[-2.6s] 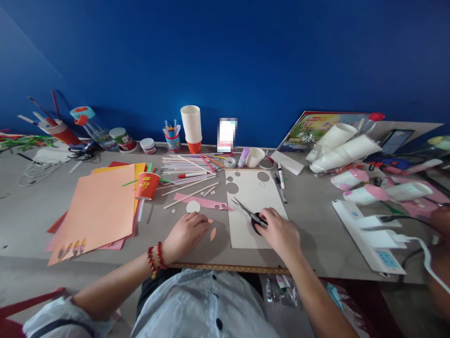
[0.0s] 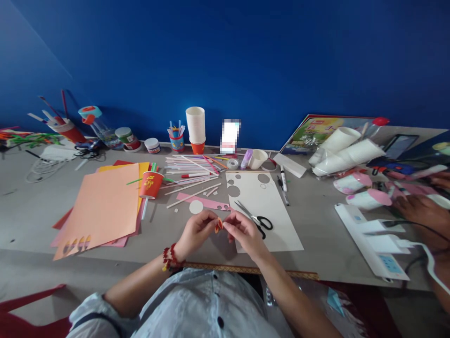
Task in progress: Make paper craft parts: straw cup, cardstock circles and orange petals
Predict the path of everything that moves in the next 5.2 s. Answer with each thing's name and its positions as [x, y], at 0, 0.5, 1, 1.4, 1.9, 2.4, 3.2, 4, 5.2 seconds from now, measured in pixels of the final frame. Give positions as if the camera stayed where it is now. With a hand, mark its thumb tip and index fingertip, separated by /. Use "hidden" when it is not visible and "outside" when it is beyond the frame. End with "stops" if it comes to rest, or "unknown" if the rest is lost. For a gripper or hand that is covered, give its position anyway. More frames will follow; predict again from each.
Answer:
black-handled scissors: [254, 219] [254, 219] [254, 219] [254, 219] [254, 219] [254, 219] [254, 219] [255, 218] [235, 227]
orange paper petal: [217, 227] [218, 226] [217, 221] [220, 220] [219, 219] [221, 222] [223, 220] [219, 218] [225, 209]
orange paper petal: [220, 225] [224, 224] [223, 225] [226, 220] [225, 224] [224, 224] [224, 222] [220, 221] [226, 214]
left hand: [219, 219]/[220, 225] [215, 221]/[219, 208] [213, 219]/[218, 208] [217, 222]/[220, 219] [223, 221]/[220, 223] [225, 224]/[222, 224] [226, 220]/[220, 221] [221, 214]/[215, 219] [224, 207]/[219, 213]
right hand: [225, 223]/[226, 226] [225, 221]/[228, 227] [223, 224]/[227, 228] [229, 220]/[229, 225] [227, 222]/[228, 228] [226, 222]/[228, 229] [223, 225]/[226, 231] [262, 226]/[264, 225] [233, 243]/[228, 242]

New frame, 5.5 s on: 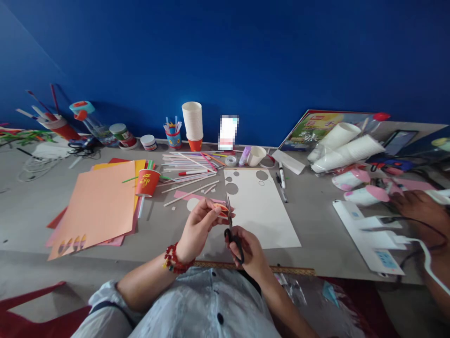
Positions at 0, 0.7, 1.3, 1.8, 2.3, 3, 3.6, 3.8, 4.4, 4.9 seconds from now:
black-handled scissors: [231, 227] [231, 227] [232, 228] [234, 228] [234, 227] [229, 227] [230, 226] [230, 226] [257, 215] [268, 212]
orange paper petal: [221, 207] [221, 207] [224, 209] [225, 211] [225, 210] [219, 203] [220, 203] [220, 204] [213, 197] [249, 198]
orange paper petal: [223, 212] [223, 212] [225, 214] [229, 216] hidden hidden hidden hidden [215, 200] [243, 200]
left hand: [221, 206]/[216, 212] [220, 207]/[216, 211] [223, 209]/[219, 213] [226, 213]/[222, 216] [224, 211]/[221, 215] [219, 206]/[215, 211] [221, 208]/[218, 213] [221, 208]/[218, 214] [215, 199]/[213, 202] [247, 198]/[245, 197]
right hand: [230, 240]/[228, 242] [228, 239]/[228, 244] [230, 242]/[228, 244] [231, 240]/[229, 244] [230, 239]/[231, 244] [225, 241]/[226, 244] [225, 238]/[227, 243] [225, 239]/[227, 243] [253, 223]/[264, 227] [265, 218]/[274, 221]

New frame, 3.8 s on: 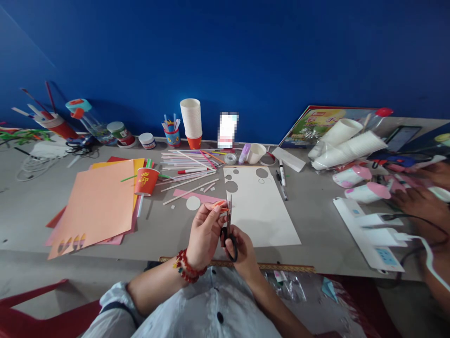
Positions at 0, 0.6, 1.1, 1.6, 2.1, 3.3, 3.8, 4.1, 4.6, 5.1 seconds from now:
black-handled scissors: [229, 225] [256, 214] [268, 210] [268, 208] [265, 210] [260, 197] stops
orange paper petal: [219, 202] [212, 195] [249, 196] [251, 195] [251, 195] [251, 195] [246, 196] [242, 204] [238, 207] [235, 204]
orange paper petal: hidden [214, 198] [243, 198] stops
white cardstock circle: [193, 203] hidden hidden hidden [194, 203] [208, 214] [227, 218] [231, 218] stops
pink paper strip with holes: [201, 197] [201, 197] [201, 197] [201, 197] [201, 197] [215, 208] [194, 199] stops
left hand: [220, 207]/[217, 212] [214, 197]/[212, 200] [246, 196]/[245, 195] [238, 184]/[238, 184] [196, 206]/[197, 198] [207, 206]/[209, 204] [225, 212]/[228, 205] [229, 212]/[231, 202] [235, 210]/[233, 202] [230, 209]/[231, 201]
right hand: [224, 237]/[227, 241] [253, 221]/[264, 224] [264, 216]/[274, 219] [264, 215]/[274, 216] [266, 217]/[272, 212] [252, 196]/[252, 197] [249, 196]/[246, 200] [244, 206]/[243, 207] [245, 210]/[239, 209] [237, 209]/[235, 207]

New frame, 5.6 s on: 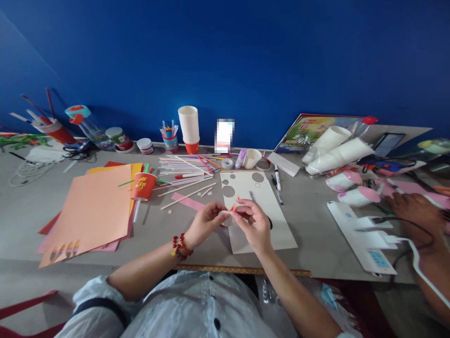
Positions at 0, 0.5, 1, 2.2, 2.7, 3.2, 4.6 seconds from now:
white cardstock circle: [226, 219] [228, 218] [225, 215] [213, 211] [222, 235] [236, 272] hidden
purple and white glue stick: [240, 159] [240, 159] [240, 159] [236, 183] [239, 201] [248, 219] [239, 206]
purple glue stick cap: hidden hidden [239, 163] [239, 196] [221, 209] [222, 243] [192, 176]
left hand: [231, 214]/[226, 212] [227, 215]/[226, 216] [217, 218]/[226, 220] [213, 207]/[217, 210] [224, 223]/[225, 226] [233, 273]/[226, 267] [198, 210]/[203, 208]
right hand: [233, 212]/[235, 202] [240, 207]/[239, 208] [238, 214]/[237, 216] [234, 178]/[233, 177] [234, 194]/[235, 194] [254, 199]/[261, 206] [238, 207]/[232, 200]

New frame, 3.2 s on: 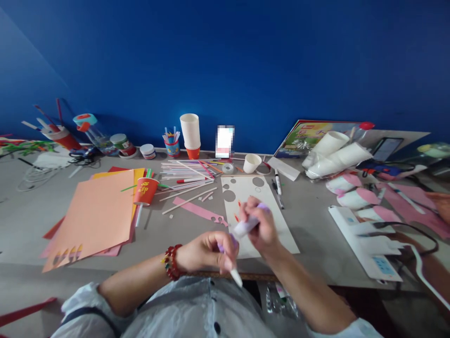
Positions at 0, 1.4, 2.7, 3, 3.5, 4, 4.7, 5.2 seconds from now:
white cardstock circle: [236, 277] hidden [206, 218] [208, 220] [208, 218] [208, 217] [213, 218] [212, 221]
purple and white glue stick: [248, 223] [239, 211] [281, 191] [272, 197] [234, 217] [240, 211] [241, 212] [231, 215]
purple glue stick cap: [222, 247] [193, 181] stops
left hand: [233, 278]/[226, 271] [199, 215]/[204, 212] [198, 219]/[206, 218] [201, 221]/[207, 221] [201, 220]/[205, 219] [202, 218]/[207, 218] [206, 222]/[214, 219] [208, 224]/[214, 223]
right hand: [254, 203]/[260, 210] [238, 212]/[233, 205] [273, 194]/[277, 182] [264, 202]/[263, 192] [230, 224]/[225, 206] [233, 212]/[234, 209] [233, 213]/[233, 211] [222, 218]/[224, 217]

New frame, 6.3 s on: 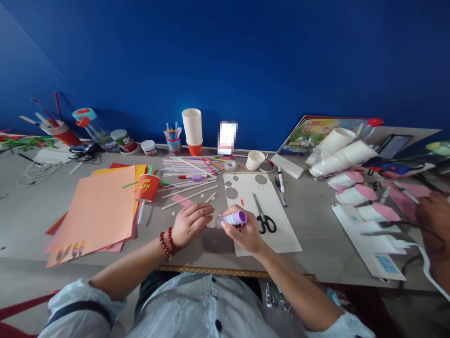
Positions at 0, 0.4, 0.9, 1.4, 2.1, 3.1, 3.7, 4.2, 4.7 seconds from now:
white cardstock circle: [213, 220] [210, 217] [213, 218] [212, 213] [211, 212] stops
purple and white glue stick: [234, 218] [242, 205] [234, 206] [241, 211] [226, 219] [221, 222] [220, 218] stops
left hand: [207, 219]/[213, 221] [205, 218]/[212, 219] [206, 212]/[212, 209] [217, 211]/[217, 211] [216, 208]/[218, 210] [213, 206]/[217, 209] stops
right hand: [223, 220]/[223, 219] [235, 206]/[234, 199] [223, 213]/[226, 200] [232, 214]/[230, 200] [220, 218]/[221, 215] [216, 222]/[216, 219] [215, 219]/[214, 215] stops

